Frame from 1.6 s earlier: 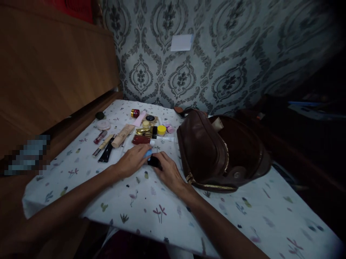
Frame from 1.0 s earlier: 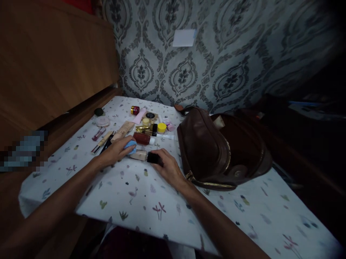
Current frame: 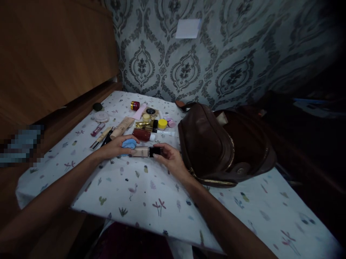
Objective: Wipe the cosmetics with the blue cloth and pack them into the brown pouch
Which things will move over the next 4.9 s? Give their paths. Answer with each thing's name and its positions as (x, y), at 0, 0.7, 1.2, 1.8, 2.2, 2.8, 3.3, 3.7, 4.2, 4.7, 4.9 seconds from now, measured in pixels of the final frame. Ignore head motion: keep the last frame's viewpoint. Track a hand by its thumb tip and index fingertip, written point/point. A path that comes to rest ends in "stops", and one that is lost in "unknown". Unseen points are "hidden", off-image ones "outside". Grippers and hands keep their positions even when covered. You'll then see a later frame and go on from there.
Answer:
blue cloth: (129, 144) (127, 148) (135, 151) (155, 146) (159, 164) (161, 164) (155, 160) (148, 144) stops
foundation bottle with black cap: (145, 152) (146, 150) (158, 154) (162, 163) (164, 157) (166, 149) (166, 148) (165, 154) (161, 156) stops
left hand: (137, 152)/(139, 144) (140, 147)/(138, 145) (138, 144)/(140, 139) (156, 142)/(159, 136) (159, 161)/(167, 158) (155, 163)/(165, 161) (158, 161)/(161, 153) (153, 146)/(154, 143) (148, 141)/(152, 145) (149, 146)/(150, 140) (150, 145)/(153, 141)
right hand: (152, 156)/(153, 147) (152, 154)/(153, 143) (160, 147)/(159, 144) (163, 142)/(154, 151) unknown

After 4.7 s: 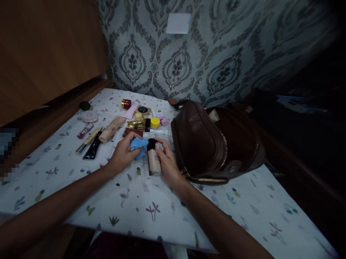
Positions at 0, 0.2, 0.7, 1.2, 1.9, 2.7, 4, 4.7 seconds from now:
blue cloth: (139, 146) (139, 146) (144, 158) (145, 162) (138, 145) (135, 179) (132, 165) (108, 169)
foundation bottle with black cap: (154, 157) (153, 158) (156, 154) (158, 151) (144, 157) (144, 155) (141, 151) (133, 161)
left hand: (140, 147)/(141, 140) (141, 146)/(144, 141) (148, 158)/(153, 155) (145, 163)/(153, 163) (140, 146)/(146, 141) (137, 174)/(141, 177) (130, 165)/(139, 163) (118, 171)/(124, 168)
right hand: (156, 143)/(154, 140) (154, 144)/(153, 141) (158, 142)/(159, 139) (160, 142)/(163, 136) (144, 158)/(147, 136) (147, 153)/(147, 138) (136, 172)/(137, 147) (131, 170)/(131, 162)

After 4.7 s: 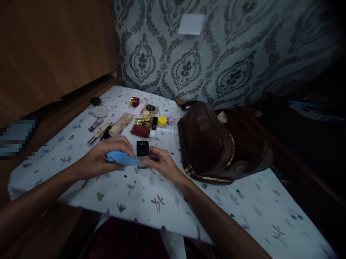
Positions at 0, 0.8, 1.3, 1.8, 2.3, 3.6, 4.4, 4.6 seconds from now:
blue cloth: (122, 158) (135, 154) (133, 169) (139, 152) (169, 147) (180, 167) (177, 168) (176, 169)
foundation bottle with black cap: (142, 155) (142, 154) (149, 148) (163, 141) (217, 145) hidden hidden hidden
left hand: (130, 161)/(136, 159) (133, 155)/(144, 153) (133, 170)/(141, 169) (148, 149)/(147, 141) (182, 144)/(182, 138) (194, 166)/(187, 164) (189, 167)/(185, 164) (189, 168)/(185, 165)
right hand: (140, 162)/(140, 155) (141, 164)/(141, 154) (149, 149)/(147, 144) (159, 144)/(163, 135) (231, 153)/(226, 124) (227, 124)/(229, 118) (221, 125)/(224, 120) (224, 126)/(225, 122)

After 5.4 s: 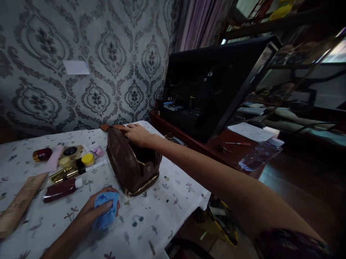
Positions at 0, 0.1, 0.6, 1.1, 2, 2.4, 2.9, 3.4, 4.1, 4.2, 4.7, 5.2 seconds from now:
blue cloth: (106, 209) (106, 209) (106, 209) (106, 208) (105, 208) (106, 209) (105, 208) (103, 206) (38, 188) (37, 190) (17, 186) (7, 180)
wide beige tube: (22, 203) (22, 203) (22, 203) (22, 203) (22, 203) (22, 203) (22, 203) (22, 203) (16, 209) (15, 210) (11, 214) (16, 190)
left hand: (113, 201)/(116, 197) (113, 200)/(116, 198) (113, 200)/(116, 197) (111, 200)/(116, 196) (112, 200)/(116, 197) (111, 200)/(116, 196) (111, 202)/(115, 197) (109, 200)/(112, 194) (38, 192)/(37, 187) (35, 196)/(37, 188) (21, 190)/(18, 187) (16, 181)/(7, 182)
right hand: (129, 138)/(127, 137) (130, 140)/(130, 140) (135, 142)/(133, 142) (140, 155)/(136, 154) (131, 131)/(131, 132) (129, 135)/(131, 132) (130, 131)/(131, 132) (102, 147)/(102, 147) (71, 207)/(66, 212) stops

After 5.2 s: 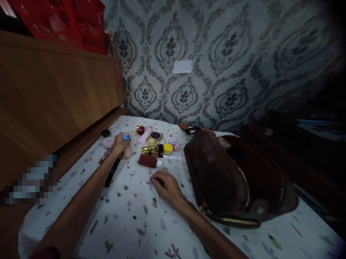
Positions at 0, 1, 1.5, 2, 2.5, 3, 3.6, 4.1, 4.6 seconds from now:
blue cloth: (126, 137) (102, 150) (107, 165) (112, 163) (130, 158) (153, 166) (141, 157) stops
black tube: (112, 171) (112, 171) (112, 171) (116, 161) (111, 162) (106, 163) stops
slim beige tube: (108, 166) (108, 166) (114, 161) (110, 159) (106, 157) stops
left hand: (129, 141)/(126, 139) (101, 152)/(105, 149) (118, 168)/(109, 167) (112, 169)/(111, 161) (124, 160)/(133, 155) (152, 165)/(156, 158) (141, 157)/(145, 153) stops
right hand: (153, 179)/(150, 182) (155, 179)/(152, 182) (154, 181)/(151, 185) (159, 173)/(155, 167) (157, 169)/(154, 161) (155, 173)/(155, 170) (159, 162)/(159, 163) (163, 161)/(164, 156) (152, 150)/(151, 150)

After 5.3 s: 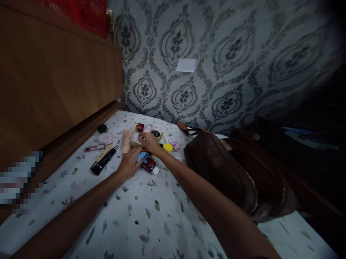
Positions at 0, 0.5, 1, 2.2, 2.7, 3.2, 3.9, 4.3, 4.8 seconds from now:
blue cloth: (143, 156) (142, 157) (142, 157) (142, 158) (142, 158) (142, 158) (142, 158) (143, 157) (146, 163)
small yellow-lidded jar: (168, 147) hidden hidden (163, 147) (164, 148) (163, 148) hidden hidden (160, 148)
right hand: (140, 138)/(140, 137) (152, 144)/(152, 139) (150, 142)/(153, 139) (159, 149)/(165, 143) (161, 149)/(164, 143) (164, 147)/(163, 143) (159, 143)/(155, 141) (158, 140)/(156, 140) (163, 138)/(159, 138)

